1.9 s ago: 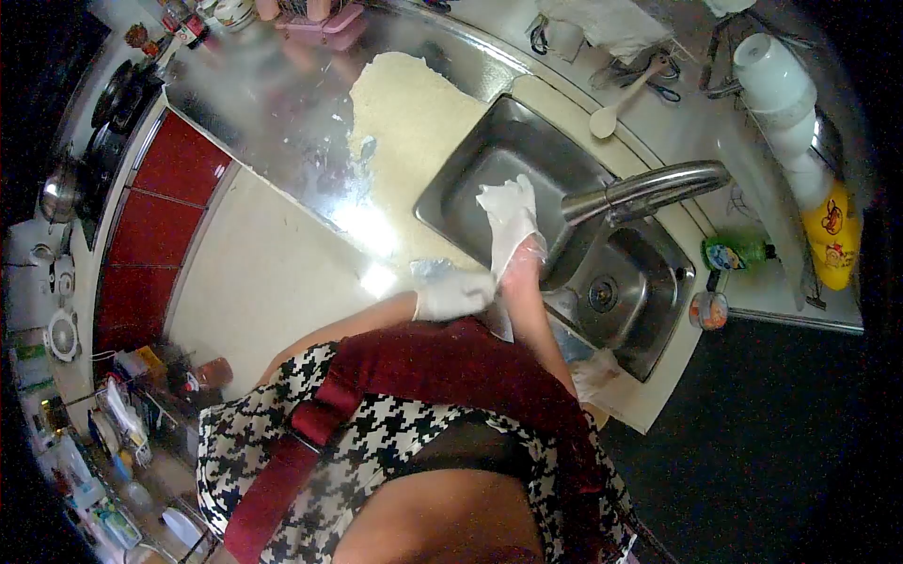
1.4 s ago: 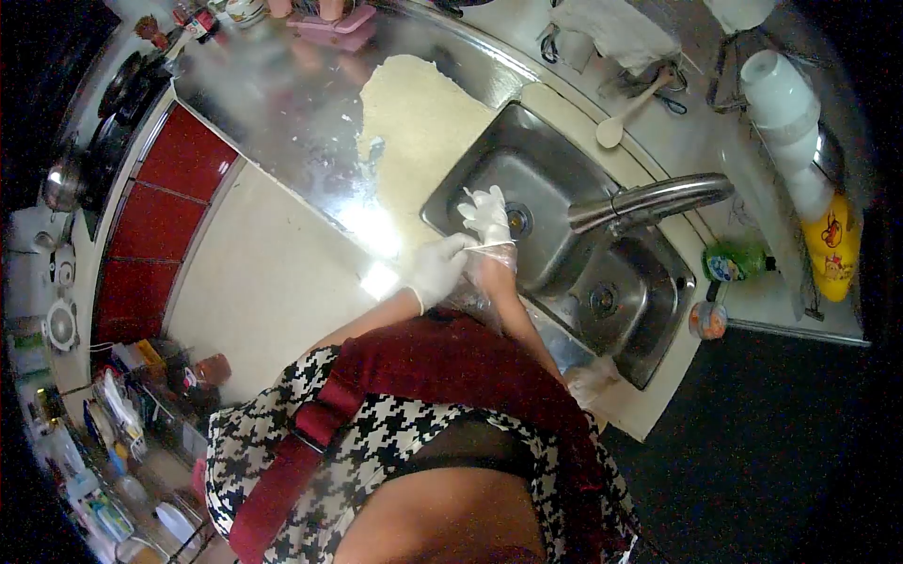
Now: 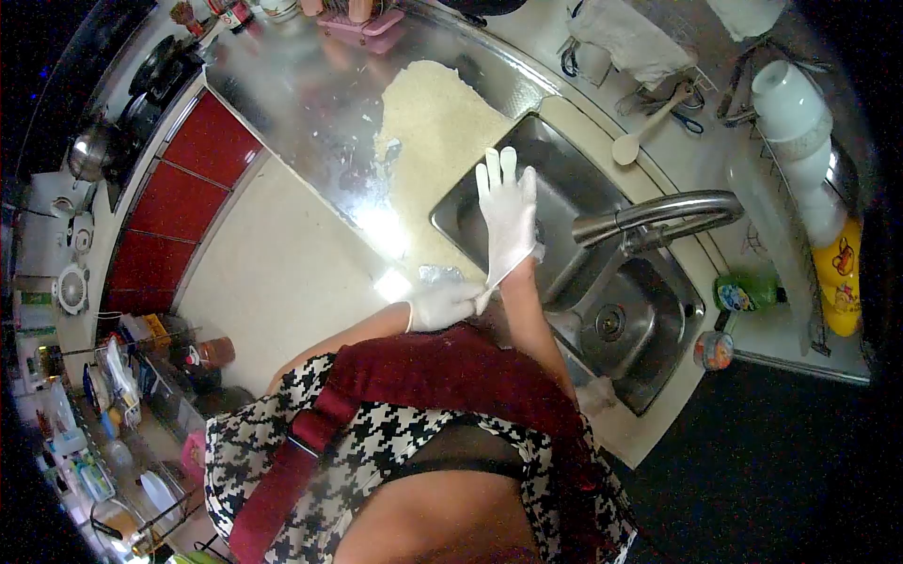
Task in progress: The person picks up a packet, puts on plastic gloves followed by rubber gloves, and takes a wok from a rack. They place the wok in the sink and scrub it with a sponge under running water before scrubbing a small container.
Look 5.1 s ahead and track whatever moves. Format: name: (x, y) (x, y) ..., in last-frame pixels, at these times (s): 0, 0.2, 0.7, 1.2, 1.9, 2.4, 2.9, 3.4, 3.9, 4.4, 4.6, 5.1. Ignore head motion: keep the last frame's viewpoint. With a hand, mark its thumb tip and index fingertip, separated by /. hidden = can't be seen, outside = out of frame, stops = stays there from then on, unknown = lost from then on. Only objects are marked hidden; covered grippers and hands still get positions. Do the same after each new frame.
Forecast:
left hand: (473, 310)/(477, 313) (464, 283)/(476, 285) (443, 216)/(437, 223) (410, 208)/(403, 208) (413, 220)/(417, 237) (481, 269)/(485, 244) (495, 263)/(498, 266) (477, 340)/(478, 335) (493, 298)/(488, 299) (442, 238)/(459, 233) (420, 196)/(449, 181) (440, 149)/(461, 132)
right hand: (486, 191)/(483, 153) (483, 214)/(475, 171) (445, 230)/(449, 198) (457, 250)/(431, 221) (427, 211)/(459, 155) (501, 174)/(498, 142) (545, 198)/(530, 168) (568, 224)/(549, 208) (568, 207)/(555, 180) (536, 177)/(514, 185) (535, 154)/(500, 122) (454, 29)/(467, 13)

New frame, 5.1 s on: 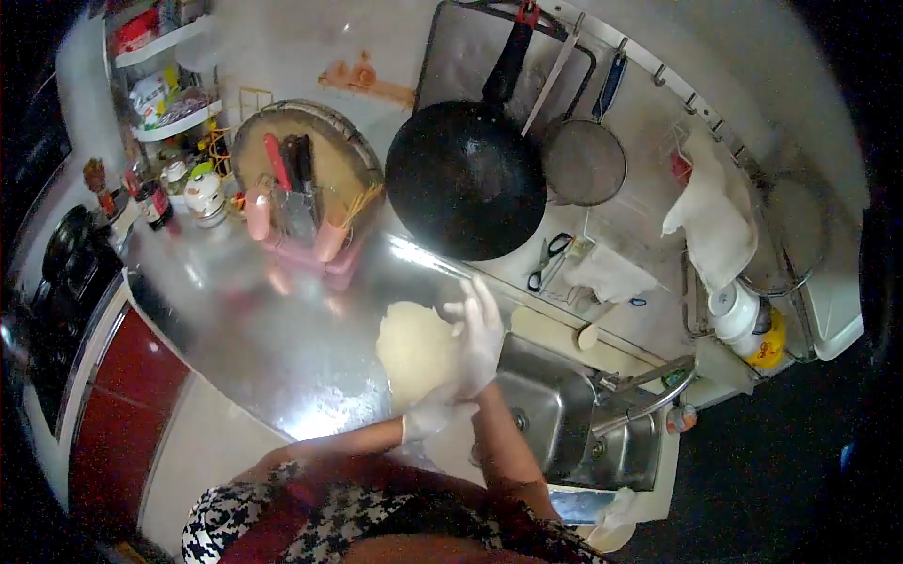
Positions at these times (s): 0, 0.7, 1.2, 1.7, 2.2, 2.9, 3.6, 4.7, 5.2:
black wok with red-tipped handle: (466, 178) (454, 177) (460, 183) (460, 207) (479, 302) (543, 422) (523, 412) (526, 414) (519, 418)
left hand: (474, 404)/(482, 383) (390, 242)/(409, 246) (412, 217)/(434, 236) (405, 238)/(423, 255) (413, 349)/(427, 353) (458, 433)/(465, 405) (521, 462)/(503, 459) (520, 426)/(535, 430) (535, 432)/(541, 433)
right hand: (482, 298)/(480, 275) (477, 93)/(513, 102) (476, 94)/(510, 105) (471, 126)/(511, 137) (532, 239)/(553, 226) (596, 407)/(607, 386) (547, 398)/(548, 374) (574, 439)/(571, 431) (578, 365)/(590, 355)

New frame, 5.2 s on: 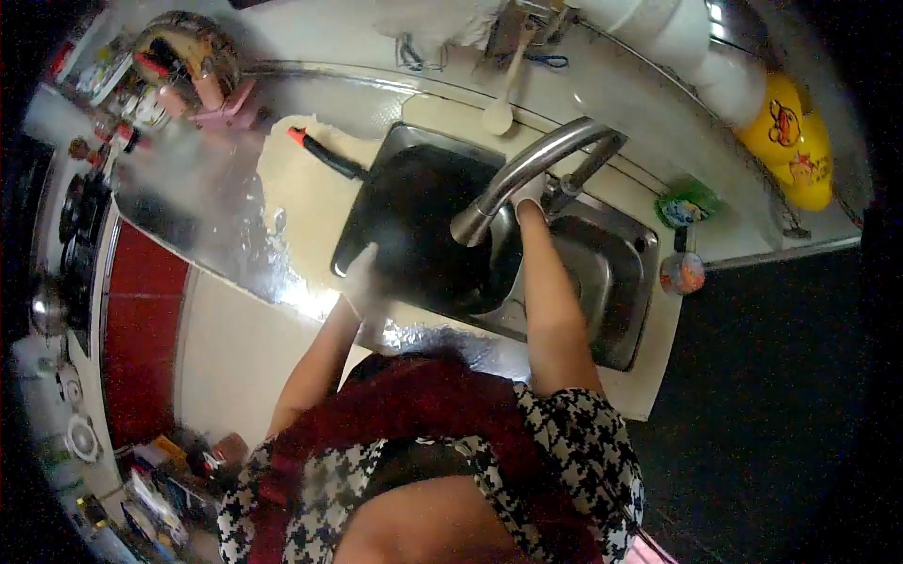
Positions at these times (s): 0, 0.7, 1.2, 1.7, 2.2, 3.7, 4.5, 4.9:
black wok with red-tipped handle: (423, 228) (418, 227) (424, 232) (430, 223) (425, 225) (412, 233) (427, 235) (423, 250)
curved steel faucet: (539, 155) (515, 156) (493, 129) (490, 96) (497, 77) (514, 90) (534, 102) (553, 120)
left hand: (376, 243)/(398, 248) (392, 251)/(416, 245) (377, 233)/(400, 214) (383, 205)/(391, 209) (400, 207)/(375, 183) (389, 227)/(382, 198) (308, 102)/(275, 98) (302, 99)/(290, 95)
right hand: (514, 164)/(537, 152) (449, 197)/(480, 157) (423, 161)/(420, 143) (439, 161)/(436, 157) (433, 151)/(438, 152) (407, 172)/(409, 149) (411, 179)/(415, 151) (410, 191)/(418, 156)

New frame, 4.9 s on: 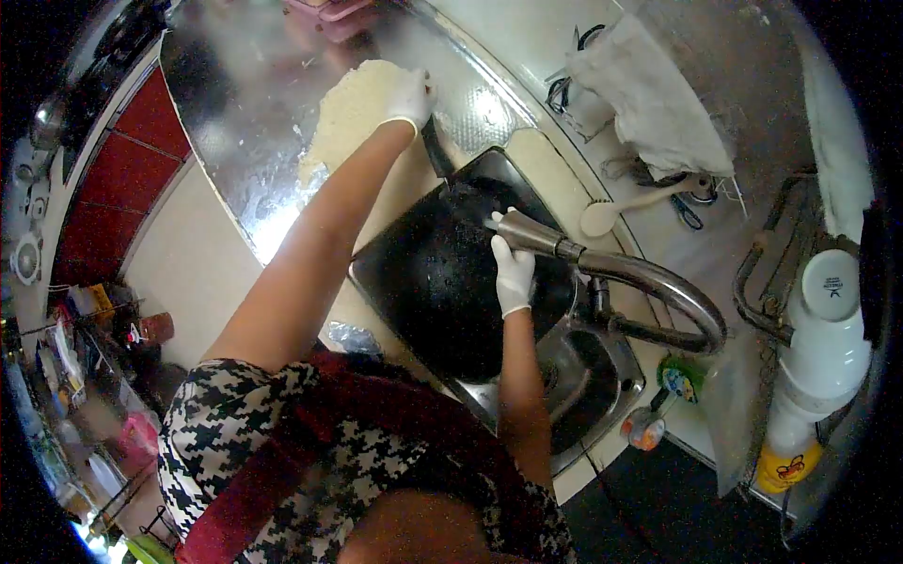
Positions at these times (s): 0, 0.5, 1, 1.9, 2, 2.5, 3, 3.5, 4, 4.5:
black wok with red-tipped handle: (459, 279) (471, 278) (471, 277) (469, 264) (468, 263) (468, 263) (480, 264) (490, 256) (478, 269) (490, 266)
curved steel faucet: (635, 272) (647, 213) (647, 213) (647, 213) (647, 213) (640, 212) (659, 223) stops
left hand: (432, 88)/(423, 76) (447, 210)/(448, 204) (448, 212)/(446, 220) (414, 222)/(409, 229) (403, 225)/(403, 233) (401, 228)/(404, 239) (426, 233)/(415, 218) (465, 287)/(477, 247) (458, 281)/(472, 249) (453, 277)/(475, 260)
right hand: (492, 239)/(510, 213) (478, 281)/(504, 245) (511, 228)/(509, 216) (532, 274)/(531, 284) (533, 264)/(539, 271) (602, 248)/(616, 247) (580, 244)/(588, 241) (504, 199)/(502, 187) (532, 276)/(538, 279) (462, 289)/(491, 267)

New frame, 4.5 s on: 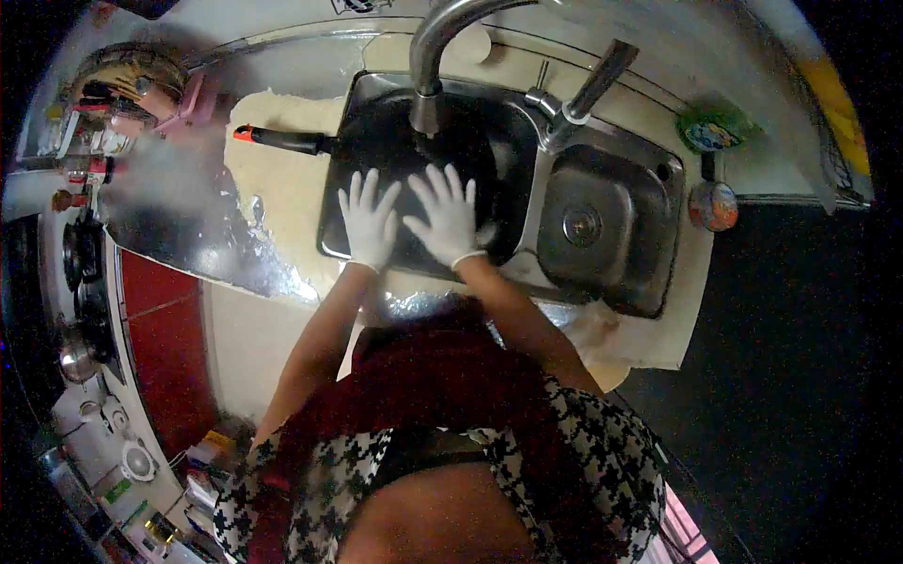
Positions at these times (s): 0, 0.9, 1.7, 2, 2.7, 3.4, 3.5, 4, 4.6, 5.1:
black wok with red-tipped handle: (416, 176) (415, 173) (416, 175) (414, 174) (427, 177) (420, 183) (418, 184) (425, 181) (405, 182) (399, 187)
left hand: (392, 212)/(396, 183) (369, 199)/(341, 177) (334, 194)/(349, 193) (365, 183)/(335, 169) (419, 181)/(426, 159) (367, 170)/(353, 146) (360, 174)/(342, 154) (352, 170)/(333, 158) (342, 180)/(325, 165) (342, 182)/(322, 169)
right hand: (407, 217)/(417, 177) (422, 227)/(411, 197) (370, 218)/(356, 189) (450, 215)/(456, 175) (531, 147)/(493, 127) (429, 122)/(450, 105) (391, 125)/(414, 102) (465, 191)/(467, 157) (514, 97)/(522, 79) (350, 79)/(353, 64)

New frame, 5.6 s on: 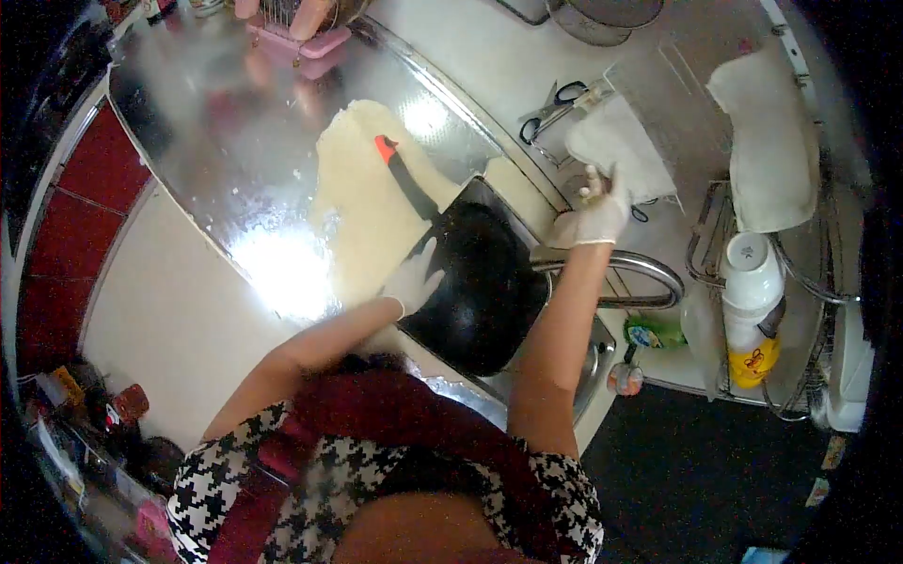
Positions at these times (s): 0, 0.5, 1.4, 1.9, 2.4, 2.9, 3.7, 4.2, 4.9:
black wok with red-tipped handle: (477, 289) (458, 276) (463, 270) (456, 273) (478, 292) (481, 287) (480, 286) (481, 291) (461, 278)
steel wool scrubber: hidden hidden hidden (497, 225) (507, 298) (502, 273) hidden hidden hidden
left hand: (439, 274)/(428, 240) (456, 241)/(449, 226) (439, 280)/(444, 257) (433, 285)/(443, 261) (449, 302)/(462, 273) (459, 294)/(472, 270) (450, 289)/(467, 269) (448, 288)/(466, 266) (412, 263)/(406, 270)
right hand: (621, 165)/(615, 164) (600, 176)/(596, 162) (603, 145)/(601, 140) (495, 231)/(507, 225) (505, 303)/(520, 295) (482, 279)/(490, 275) (502, 244)/(501, 249) (473, 313)/(474, 300) (458, 303)/(463, 299)

